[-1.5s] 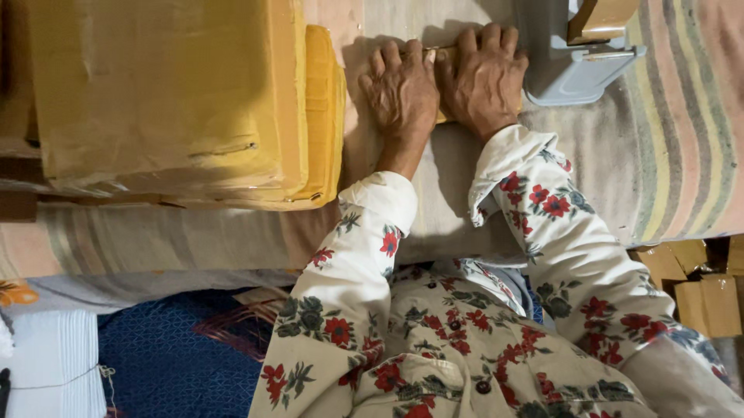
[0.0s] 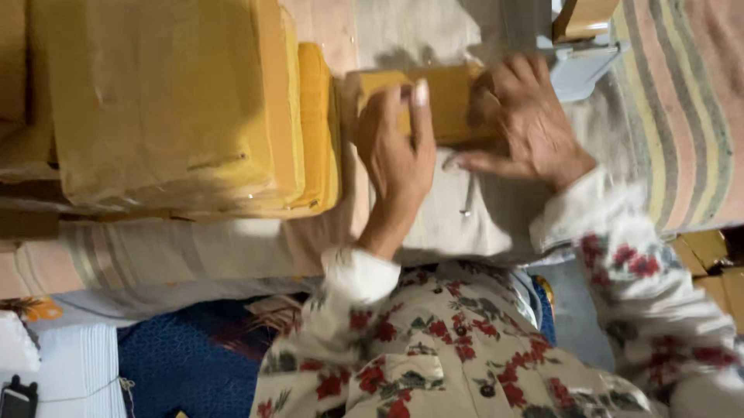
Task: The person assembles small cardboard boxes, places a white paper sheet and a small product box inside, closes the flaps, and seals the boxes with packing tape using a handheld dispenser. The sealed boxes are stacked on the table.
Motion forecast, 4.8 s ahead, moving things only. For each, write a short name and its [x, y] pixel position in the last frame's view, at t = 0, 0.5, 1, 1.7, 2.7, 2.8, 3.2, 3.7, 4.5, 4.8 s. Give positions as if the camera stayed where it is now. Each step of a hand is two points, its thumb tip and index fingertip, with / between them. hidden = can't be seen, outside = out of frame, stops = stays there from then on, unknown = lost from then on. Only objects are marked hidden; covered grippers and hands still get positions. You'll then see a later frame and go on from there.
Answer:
small flat yellow-brown cardboard box: [428, 106] [431, 99] [438, 101] [436, 99] [437, 100] [441, 100] [437, 98] [436, 87] [422, 84] [417, 85]
left hand: [419, 92]/[408, 86] [420, 80]/[389, 62] [427, 73]/[396, 73] [414, 75]/[391, 63] [380, 134]/[374, 108] [293, 182]/[351, 168] [271, 197]/[337, 194] [422, 78]/[365, 48] [418, 43]/[368, 45] [413, 39]/[376, 58]
right hand: [459, 148]/[483, 111] [454, 75]/[478, 57] [465, 70]/[480, 54] [466, 67]/[490, 47] [460, 73]/[486, 54] [469, 68]/[489, 49] [461, 68]/[486, 45] [447, 58]/[482, 36] [439, 42]/[470, 33] [439, 44]/[469, 30]

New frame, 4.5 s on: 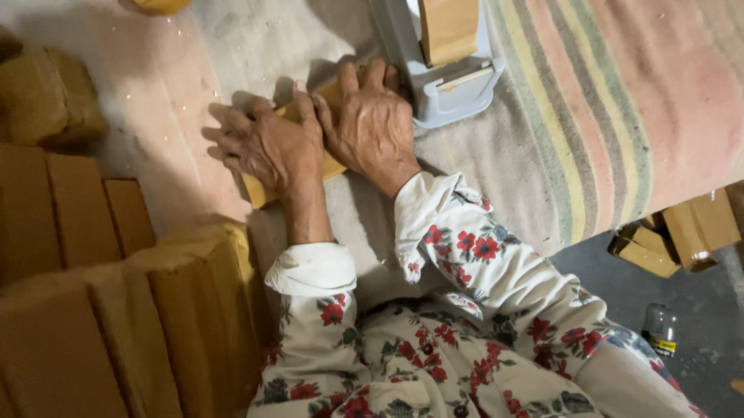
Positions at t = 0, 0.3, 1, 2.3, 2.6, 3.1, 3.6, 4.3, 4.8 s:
small flat yellow-brown cardboard box: [316, 137] [312, 140] [320, 147] [327, 178] [335, 171] [326, 168] [330, 156] [329, 176] outside
left hand: [301, 93]/[251, 102] [294, 90]/[264, 112] [286, 156]/[228, 149] [292, 169]/[223, 159] [311, 173]/[237, 158] [281, 171]/[233, 163] [267, 179]/[246, 155] [336, 213]/[264, 200] outside
right hand: [316, 98]/[348, 79] [317, 100]/[346, 76] [352, 99]/[356, 87] [365, 159]/[389, 100] [372, 127]/[389, 90] [354, 193]/[391, 93] [390, 109]/[382, 82] [393, 171]/[412, 141] [343, 252]/[343, 206]

